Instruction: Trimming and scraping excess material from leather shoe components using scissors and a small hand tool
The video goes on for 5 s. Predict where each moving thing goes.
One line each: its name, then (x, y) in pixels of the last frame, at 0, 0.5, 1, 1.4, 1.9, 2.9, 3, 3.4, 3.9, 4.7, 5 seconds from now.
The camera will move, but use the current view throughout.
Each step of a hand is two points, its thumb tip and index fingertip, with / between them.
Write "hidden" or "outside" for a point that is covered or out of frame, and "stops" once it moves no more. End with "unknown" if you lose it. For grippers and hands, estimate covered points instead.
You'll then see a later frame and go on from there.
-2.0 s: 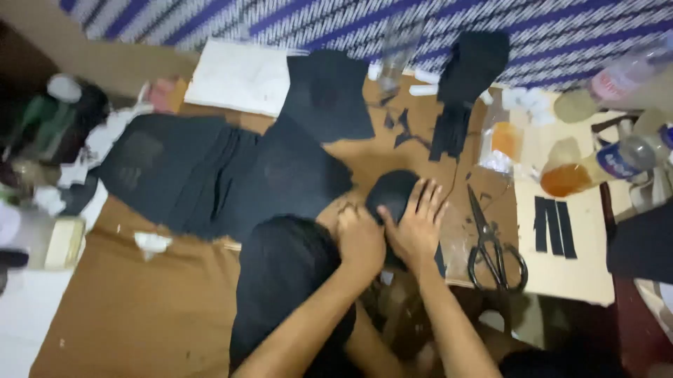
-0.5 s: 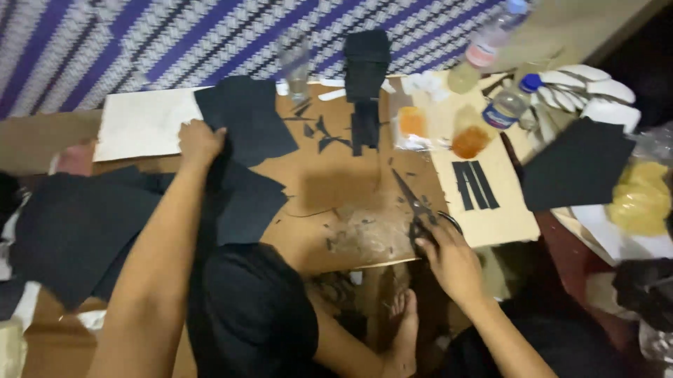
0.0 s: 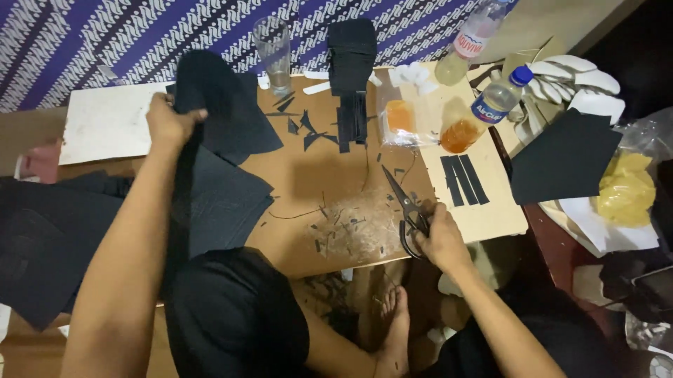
black-handled scissors: (409, 211) (409, 210) (409, 210) (404, 204) (409, 208) (441, 210) (439, 202) (447, 211) (393, 270) (392, 265) (393, 264)
black rounded shoe upper with patch: (205, 97) (335, 174) (321, 194) stops
narrow black leather strip: (452, 181) (452, 181) (442, 178) (420, 208) (386, 200) (394, 207) (396, 205) (401, 188) (390, 178) stops
left hand: (204, 113)/(171, 101) (331, 188)/(312, 174) (355, 195)/(351, 182) (419, 199)/(412, 197) (396, 208)/(391, 213) (392, 222)/(387, 209) (388, 211)/(384, 197) (402, 221)/(400, 195) (388, 207)/(391, 180) stops
right hand: (416, 236)/(430, 216) (454, 194)/(460, 188) (450, 198)/(463, 183) (430, 223)/(429, 202) (388, 226)/(405, 197) (402, 231)/(421, 227) (404, 229)/(424, 226) (423, 222)/(429, 231) (388, 280)/(382, 286) (386, 277)/(381, 287) (387, 276)/(387, 292)

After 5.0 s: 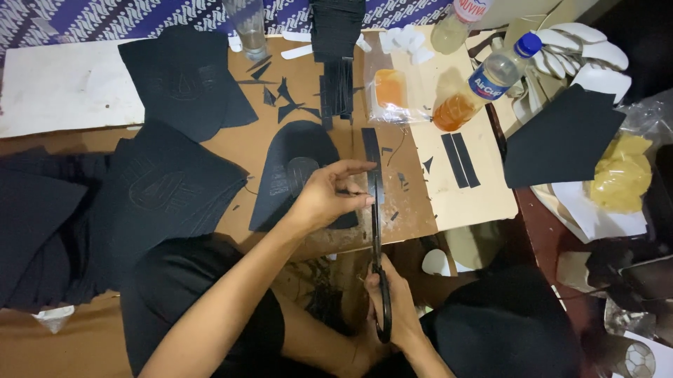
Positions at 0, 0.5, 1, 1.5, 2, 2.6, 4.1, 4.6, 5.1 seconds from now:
narrow black leather strip: (372, 166) (372, 168) (375, 169) (376, 171) (377, 175) (374, 178) (382, 191) stops
left hand: (372, 200)/(374, 167) (372, 200)/(371, 159) (374, 199)/(374, 163) (377, 202)/(377, 160) (374, 197)/(376, 162) (372, 192)/(371, 155) (381, 201)/(382, 159) (382, 201)/(383, 160) (383, 209)/(383, 165)
right hand: (370, 272)/(370, 286) (369, 272)/(375, 291) (372, 273)/(370, 287) (369, 274)/(376, 291) (372, 273)/(370, 286) (370, 276)/(375, 291) (376, 269)/(365, 270) (377, 269)/(370, 281) (379, 263)/(372, 270)

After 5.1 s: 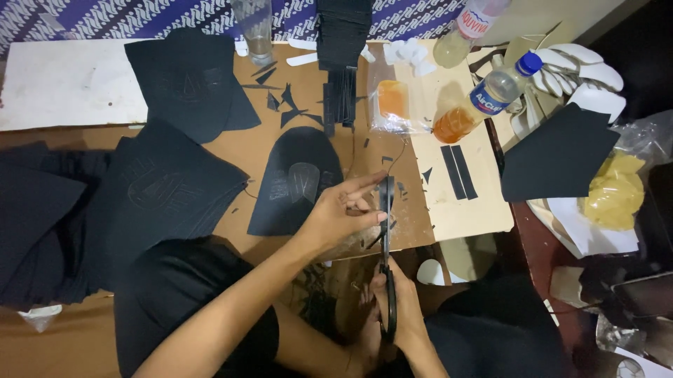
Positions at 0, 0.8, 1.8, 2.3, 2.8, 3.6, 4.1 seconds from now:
black-handled scissors: (386, 258) (391, 230) (419, 240) (417, 222) (407, 211) stops
black rounded shoe upper with patch: (301, 182) (301, 182) (301, 182) (301, 182) (301, 182) (304, 187) (311, 194)
narrow black leather strip: (386, 202) (380, 187) (370, 188) (355, 228) (372, 216) (365, 222) (355, 228)
left hand: (384, 217)/(384, 174) (384, 194)/(376, 157) (373, 185)/(376, 196) (361, 230)/(351, 232) (333, 200)/(330, 195) (302, 189)/(297, 146) (304, 197)/(303, 158)
right hand: (377, 271)/(369, 278) (382, 237)/(376, 235) (414, 259)/(432, 249) (419, 231)/(449, 228) (383, 233)/(377, 219) (377, 231)/(379, 227) (362, 241)/(364, 233)

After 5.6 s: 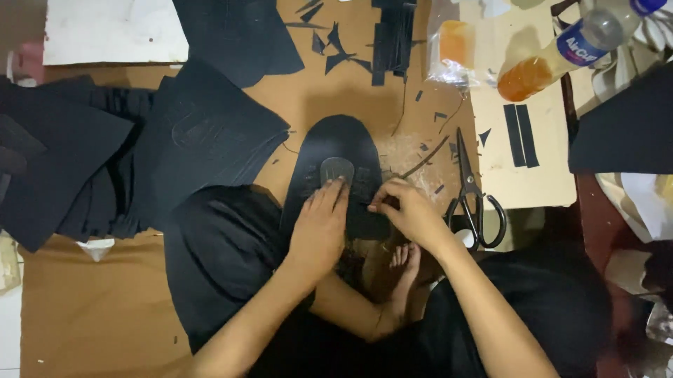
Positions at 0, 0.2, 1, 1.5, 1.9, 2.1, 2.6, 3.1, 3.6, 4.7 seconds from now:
black-handled scissors: (469, 189) (469, 189) (469, 189) (469, 189) (469, 189) (469, 189) (469, 189) (469, 189) (469, 189) (395, 278)
narrow black leather strip: (370, 204) (374, 196) (361, 195) (362, 194) (365, 201) (367, 202) (371, 199) (371, 199) (370, 206) (388, 205)
left hand: (340, 218)/(347, 189) (335, 222)/(345, 192) (340, 223)/(345, 194) (343, 226)/(352, 193) (345, 227)/(353, 192) (344, 227)/(353, 192) (343, 229)/(352, 192) (345, 229)/(353, 192) (348, 231)/(359, 192) (353, 231)/(360, 193)
right hand: (374, 205)/(373, 206) (385, 199)/(382, 196) (368, 197)/(368, 198) (366, 200)/(364, 199) (373, 213)/(375, 210) (373, 215)/(376, 215) (390, 207)/(387, 208) (391, 207)/(388, 208) (373, 220)/(372, 216) (389, 301)/(386, 295)

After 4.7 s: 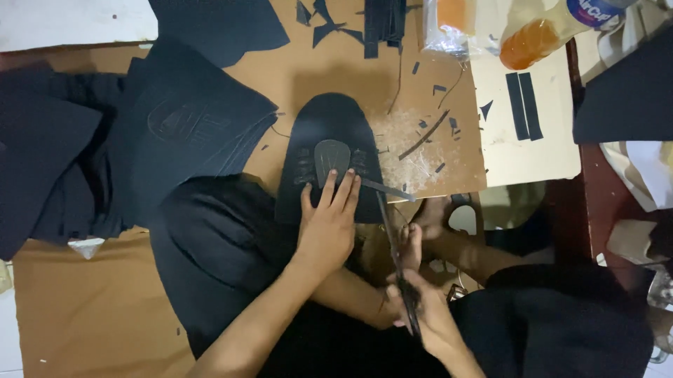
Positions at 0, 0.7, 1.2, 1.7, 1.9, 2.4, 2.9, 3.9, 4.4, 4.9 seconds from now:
black-handled scissors: (397, 265) (376, 251) (386, 257) (382, 254) (382, 254) (384, 254) (385, 254) (458, 161) (448, 152) (447, 149)
narrow black leather strip: (387, 189) (376, 193) (389, 191) (387, 191) (386, 191) (387, 191) (387, 191) (396, 190) (406, 195) (403, 191)
left hand: (351, 218)/(357, 178) (350, 220)/(355, 180) (352, 218)/(357, 177) (353, 219)/(357, 176) (352, 219)/(357, 177) (355, 222)/(357, 176) (356, 220)/(357, 176) (374, 218)/(375, 181) (355, 205)/(353, 178) (368, 185)/(362, 182)
right hand: (392, 287)/(389, 280) (363, 276)/(390, 272) (375, 278)/(391, 267) (367, 269)/(385, 276) (368, 266)/(379, 268) (368, 265)/(378, 264) (375, 267)/(381, 274) (455, 185)/(481, 167) (438, 179)/(457, 166) (408, 195)/(407, 192)

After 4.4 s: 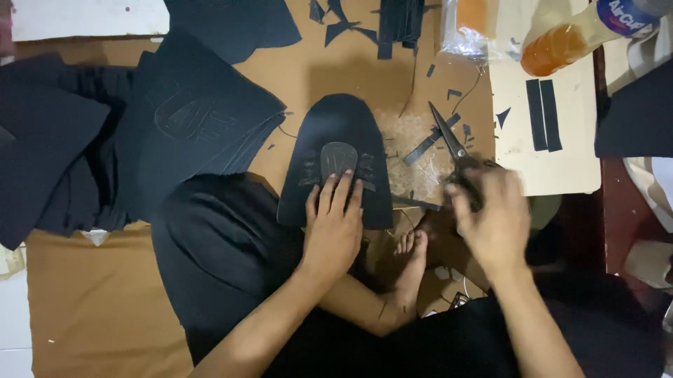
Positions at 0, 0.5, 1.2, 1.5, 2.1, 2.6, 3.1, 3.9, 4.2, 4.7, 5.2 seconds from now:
black rounded shoe upper with patch: (338, 162) (339, 160) (339, 159) (339, 161) (339, 165) (369, 145) (357, 130) (360, 145) (359, 138) stops
narrow black leather strip: (414, 203) (412, 198) (429, 177) (407, 183) (413, 167) (451, 190) (384, 184) (394, 173) (341, 159) (334, 151) (335, 151)
left hand: (361, 210)/(360, 182) (376, 190)/(370, 187) (369, 208)/(368, 185) (381, 222)/(375, 186) (337, 182)/(306, 149) (339, 152)/(332, 130) (451, 93)/(453, 102) (335, 206)/(327, 170) (326, 207)/(323, 162) (321, 186)/(315, 152) (318, 182)/(326, 158)
right hand: (449, 188)/(470, 176) (417, 202)/(415, 200) (425, 191)/(433, 187) (406, 190)/(406, 182) (419, 174)/(421, 168) (459, 190)/(464, 186) (384, 188)/(385, 184) (401, 177)/(399, 173) (350, 161)/(350, 152) (343, 153)/(343, 147) (345, 153)/(344, 150)

